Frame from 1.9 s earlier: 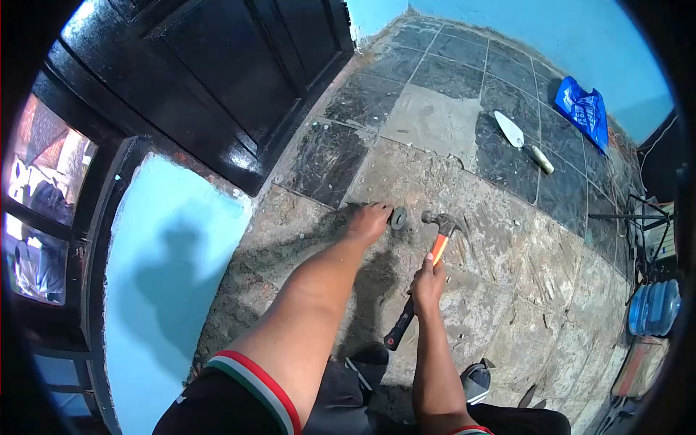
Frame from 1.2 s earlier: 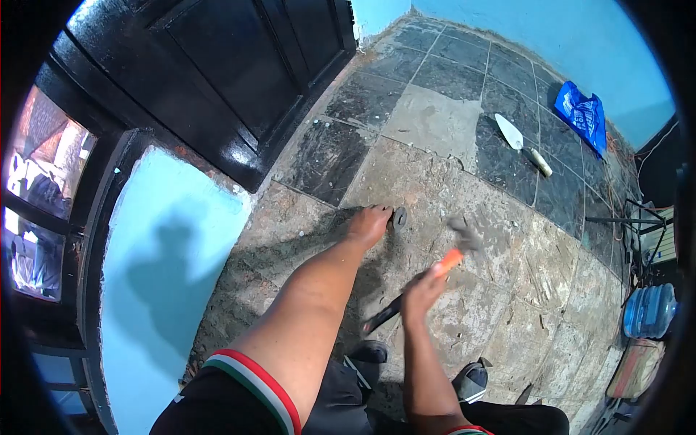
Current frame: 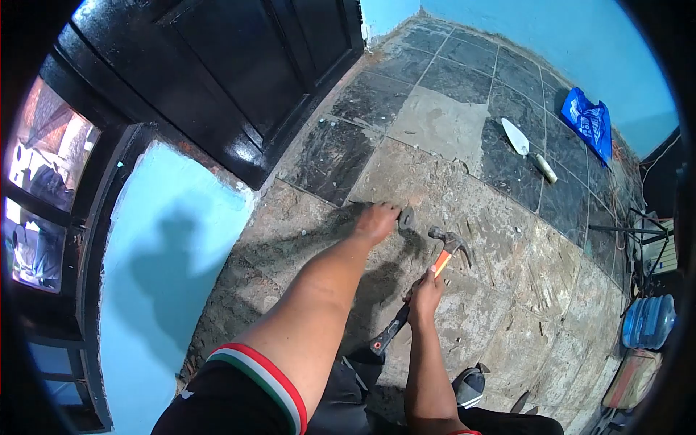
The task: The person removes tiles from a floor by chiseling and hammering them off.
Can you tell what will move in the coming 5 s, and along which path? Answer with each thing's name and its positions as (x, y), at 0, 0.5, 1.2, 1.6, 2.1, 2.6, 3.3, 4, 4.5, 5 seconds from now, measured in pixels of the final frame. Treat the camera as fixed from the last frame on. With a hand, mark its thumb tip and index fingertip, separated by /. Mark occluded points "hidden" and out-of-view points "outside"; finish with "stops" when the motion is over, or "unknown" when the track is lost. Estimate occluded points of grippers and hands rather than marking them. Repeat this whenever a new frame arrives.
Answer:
claw hammer with orange and black handle: (436, 269) (453, 267) (422, 260) (431, 263) (442, 263) (416, 268) (429, 265) (489, 263) (469, 251) (475, 256)
steel chisel with round hand guard: (397, 216) (396, 211) (400, 213) (394, 233) (394, 220) (395, 216) (393, 225) (398, 214) (395, 217) (400, 220)
left hand: (390, 217)/(397, 211) (389, 211)/(395, 208) (390, 210)/(394, 207) (385, 235)/(390, 228) (384, 220)/(391, 216) (386, 217)/(390, 214) (384, 224)/(390, 219) (387, 215)/(396, 208) (386, 216)/(398, 206) (388, 221)/(398, 214)
right hand: (434, 266)/(423, 279) (454, 262)/(437, 269) (416, 258)/(407, 269) (427, 261)/(418, 274) (439, 260)/(429, 272) (412, 265)/(402, 278) (425, 262)/(414, 277) (494, 254)/(482, 257) (469, 247)/(455, 252) (478, 250)/(465, 256)

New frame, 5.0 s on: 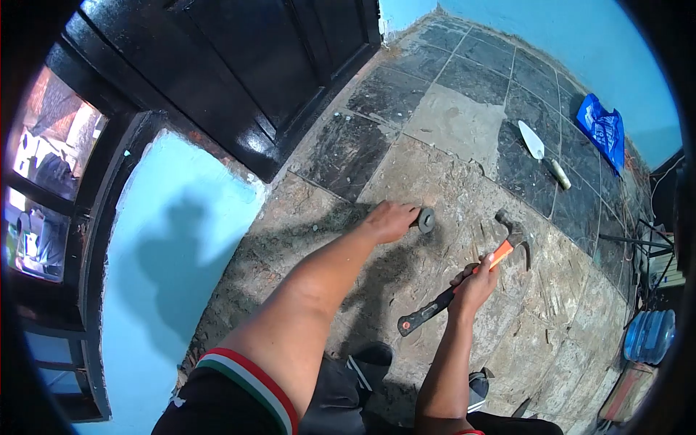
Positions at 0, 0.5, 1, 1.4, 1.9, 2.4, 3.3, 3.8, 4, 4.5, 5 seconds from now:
claw hammer with orange and black handle: (490, 261) (494, 265) (439, 256) (434, 261) (451, 270) (434, 259) (437, 281) (470, 265) (494, 204) (551, 246) (526, 263)
steel chisel with round hand guard: (415, 220) (410, 217) (410, 214) (411, 209) (406, 225) (412, 210) (417, 213) (411, 211) (428, 198) (448, 206) (433, 179)
left hand: (403, 221)/(413, 213) (399, 219)/(409, 211) (400, 215)/(408, 207) (402, 211)/(409, 204) (399, 226)/(406, 221) (403, 211)/(411, 203) (409, 216)/(410, 212) (404, 214)/(408, 205) (422, 208)/(426, 194) (461, 229)/(472, 223) (426, 182)/(435, 172)
right hand: (493, 255)/(480, 260) (496, 258)/(484, 264) (437, 253)/(428, 264) (428, 259)/(422, 269) (449, 264)/(440, 277) (435, 254)/(427, 269) (435, 275)/(425, 288) (468, 256)/(457, 270) (486, 196)/(481, 210) (546, 251)/(553, 255) (523, 262)/(521, 271)

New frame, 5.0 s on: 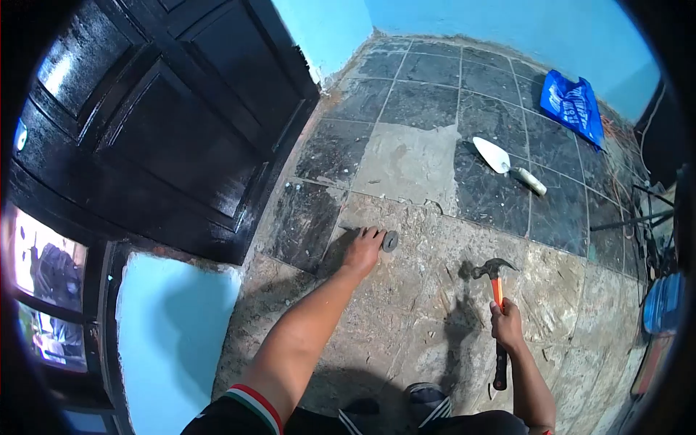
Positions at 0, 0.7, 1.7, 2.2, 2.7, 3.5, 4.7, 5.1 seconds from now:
claw hammer with orange and black handle: (498, 301) (425, 265) (426, 265) (435, 259) (434, 266) (504, 261) (472, 281) (460, 279)
steel chisel with round hand guard: (382, 239) (378, 227) (382, 223) (382, 226) (382, 226) hidden (384, 252) (369, 245)
left hand: (374, 244)/(383, 231) (371, 229)/(376, 218) (374, 227)/(378, 219) (375, 226)/(380, 219) (375, 230)/(378, 216) (419, 214)/(400, 187) (381, 257)/(391, 246) (367, 249)/(375, 237)
right hand: (494, 301)/(494, 310) (419, 264)/(418, 268) (419, 264)/(418, 268) (427, 260)/(424, 263) (427, 265)/(423, 271) (500, 256)/(498, 267) (465, 278)/(465, 286) (453, 277)/(452, 286)

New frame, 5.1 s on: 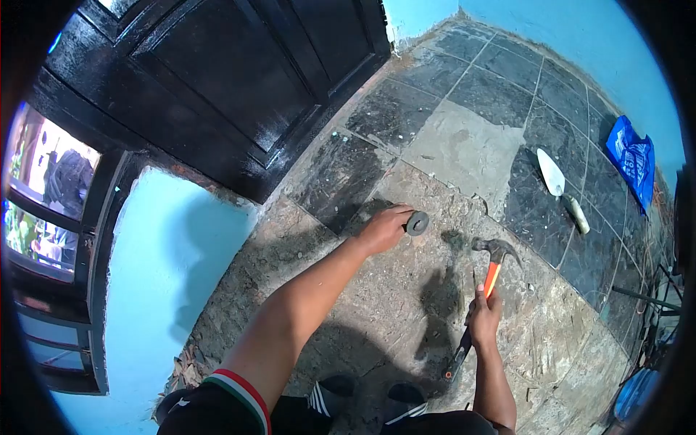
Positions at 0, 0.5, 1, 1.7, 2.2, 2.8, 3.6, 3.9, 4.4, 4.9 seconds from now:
claw hammer with orange and black handle: (487, 290) (439, 273) (448, 270) (518, 269) (488, 304) (428, 327) (421, 336) (421, 333) (372, 325) (241, 312)
steel chisel with round hand guard: (408, 223) (411, 216) (415, 220) (397, 233) (335, 262) (316, 289) (293, 264) (295, 263) (285, 266) (282, 260)
left hand: (405, 226)/(417, 216) (408, 218)/(421, 207) (409, 224)/(422, 212) (408, 252)/(421, 240) (331, 273)/(344, 243) (324, 307)/(322, 308) (294, 270)/(297, 276) (295, 268)/(295, 272) (289, 260)/(289, 270) (283, 248)/(291, 256)
right hand: (481, 285)/(477, 294) (434, 270)/(431, 276) (442, 271)/(437, 276) (511, 267)/(505, 277) (484, 307)/(489, 318) (420, 334)/(435, 333) (413, 342)/(427, 341) (414, 340)/(427, 340) (368, 333)/(378, 325) (250, 322)/(228, 307)

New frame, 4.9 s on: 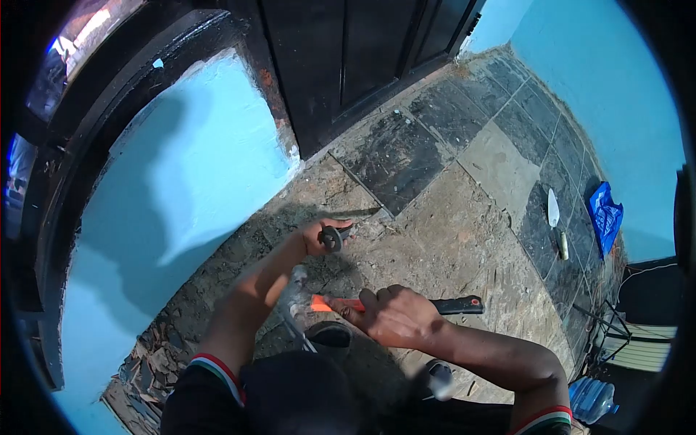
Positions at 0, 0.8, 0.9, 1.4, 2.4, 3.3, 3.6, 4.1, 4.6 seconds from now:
claw hammer with orange and black handle: (353, 304) (337, 306) (330, 317) (347, 308) (321, 317) (324, 327) (349, 292) (331, 321) (354, 308)
right hand: (366, 317)/(331, 299) (346, 316)/(313, 291) (341, 328)/(305, 306) (358, 318)/(320, 295) (341, 326)/(299, 304) (336, 334)/(299, 316) (358, 302)/(329, 274) (341, 331)/(306, 309) (362, 316)/(333, 292)

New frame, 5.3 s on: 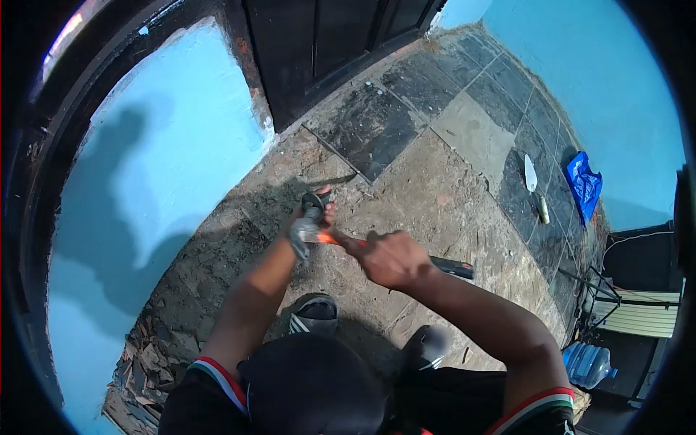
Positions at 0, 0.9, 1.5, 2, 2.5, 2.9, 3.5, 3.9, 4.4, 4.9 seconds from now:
claw hammer with orange and black handle: (359, 245) (512, 254) (521, 248) (559, 250) (547, 230) (477, 224) (466, 239) (472, 252) (496, 265) (500, 264)
steel chisel with round hand guard: (323, 199) (354, 247) (473, 200) (449, 185) (451, 181) (454, 178) (448, 192) stops
left hand: (324, 186)/(332, 201) (362, 251)/(362, 238) (464, 212)/(476, 203) (443, 190)/(447, 175) (445, 174)/(442, 168) (447, 176)/(445, 176) (444, 191)/(444, 187) stops
right hand: (368, 254)/(338, 228) (514, 263)/(514, 247) (522, 252)/(521, 241) (560, 251)/(559, 241) (544, 219)/(538, 226) (476, 219)/(466, 224) (471, 232)/(460, 240) (478, 244)/(467, 251) (510, 260)/(497, 258) (516, 260)/(502, 259)

